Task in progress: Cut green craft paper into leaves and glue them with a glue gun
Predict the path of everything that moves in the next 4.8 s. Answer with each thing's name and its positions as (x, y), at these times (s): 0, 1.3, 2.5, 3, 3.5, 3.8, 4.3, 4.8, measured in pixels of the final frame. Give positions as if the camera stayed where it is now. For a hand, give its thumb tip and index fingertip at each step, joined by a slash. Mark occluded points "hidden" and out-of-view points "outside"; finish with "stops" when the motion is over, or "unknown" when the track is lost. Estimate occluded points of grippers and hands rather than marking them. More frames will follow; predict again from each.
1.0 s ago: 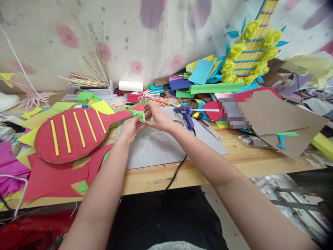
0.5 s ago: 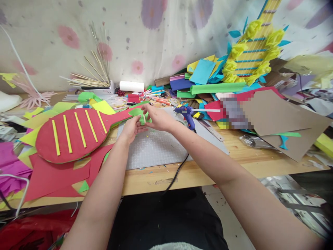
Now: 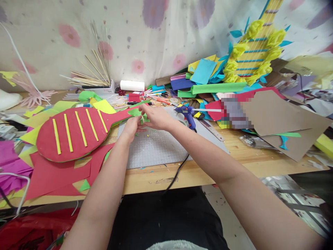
green craft paper sheet: (138, 114) (154, 107) (152, 109) (154, 114) (155, 112) (155, 112) (154, 115) (155, 110)
left hand: (143, 116)/(145, 117) (148, 117)/(148, 118) (147, 120)/(145, 119) (153, 121)/(152, 118) (150, 118)/(148, 120) stops
right hand: (146, 121)/(140, 112) (148, 118)/(157, 116) (151, 122)/(155, 117) (155, 121)/(162, 117) (151, 123)/(156, 119) (150, 123)/(155, 118) (150, 123)/(154, 119) (151, 122)/(153, 120)

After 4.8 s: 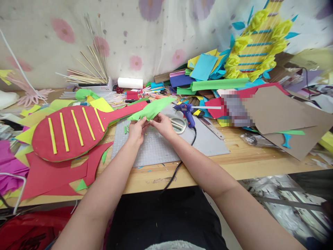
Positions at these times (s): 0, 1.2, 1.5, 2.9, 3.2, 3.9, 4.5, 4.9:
right hand: (149, 121)/(151, 119) (152, 119)/(156, 119) (149, 122)/(150, 120) (147, 119)/(151, 122) (150, 116)/(153, 120) (154, 110)/(153, 117) (145, 121)/(152, 116) (143, 122)/(151, 117)

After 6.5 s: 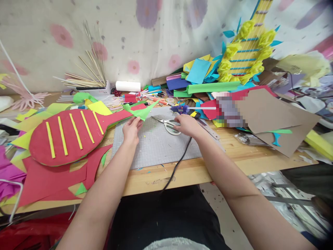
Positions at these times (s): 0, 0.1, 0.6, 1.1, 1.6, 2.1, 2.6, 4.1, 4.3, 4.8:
white-handled scissors: (168, 124) (168, 124) (166, 123) (161, 125) (159, 125) (159, 126) (160, 126) (160, 122) stops
left hand: (140, 117)/(137, 117) (140, 117)/(137, 117) (136, 117)/(134, 117) (141, 118)/(138, 118) (142, 119)/(140, 119) (142, 119)/(138, 119) (143, 119)/(139, 119) (143, 123)/(134, 118) stops
right hand: (174, 127)/(175, 124) (173, 128)/(173, 125) (163, 132)/(169, 127) (157, 131)/(164, 133) (155, 131)/(163, 133) (156, 132)/(165, 133) (157, 132)/(165, 133) (157, 129)/(166, 129) stops

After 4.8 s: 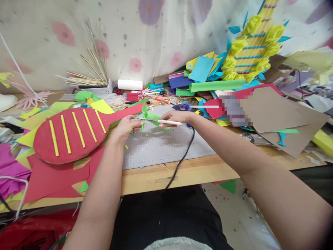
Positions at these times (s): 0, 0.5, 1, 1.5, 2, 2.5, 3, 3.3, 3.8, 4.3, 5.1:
green craft paper sheet: (149, 115) (154, 113) (152, 109) stops
small rolled green paper piece: (143, 125) (141, 120) (143, 119) (144, 119) (146, 120) (150, 122) (149, 122) stops
white-handled scissors: (161, 122) (163, 110) (159, 115) (163, 114) stops
blue hot glue gun: (184, 108) (184, 108) (184, 108) (184, 108) (184, 110) (172, 118) (184, 111) (185, 113) (185, 113) (182, 110) (168, 121)
right hand: (158, 128)/(165, 127) (156, 112)/(163, 115) (163, 115)/(163, 110) (171, 125)/(174, 128) (179, 114)/(183, 115) (168, 121)/(170, 126) (180, 116)/(183, 116) (225, 112)/(225, 100) (216, 117)/(215, 108) (179, 113)/(181, 114) (165, 125)/(167, 125)

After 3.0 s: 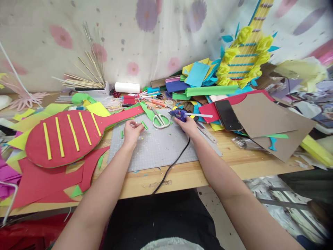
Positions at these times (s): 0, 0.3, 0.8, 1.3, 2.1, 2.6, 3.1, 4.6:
blue hot glue gun: (180, 115) (181, 117) (181, 117) (178, 114) (164, 124) stops
right hand: (175, 120)/(179, 120) (219, 117)/(219, 105) (211, 121)/(209, 112) (175, 117)/(177, 118) (160, 129)/(162, 129) (160, 130)/(161, 127) stops

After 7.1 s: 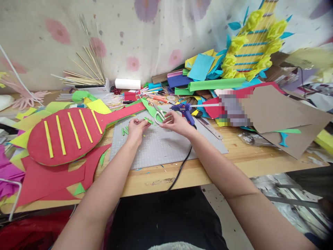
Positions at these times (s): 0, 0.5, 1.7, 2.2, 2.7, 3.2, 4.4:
left hand: (148, 120)/(137, 120) (148, 120)/(137, 121) (148, 118)/(137, 120) (147, 119)/(135, 120) (148, 118)/(137, 121) (149, 116)/(143, 118) (150, 120)/(148, 124)
right hand: (160, 126)/(166, 119) (149, 123)/(155, 116) (146, 124)/(149, 123) (149, 120)/(149, 121) (148, 123)/(153, 122) (147, 124)/(152, 124) (146, 129)/(152, 127)

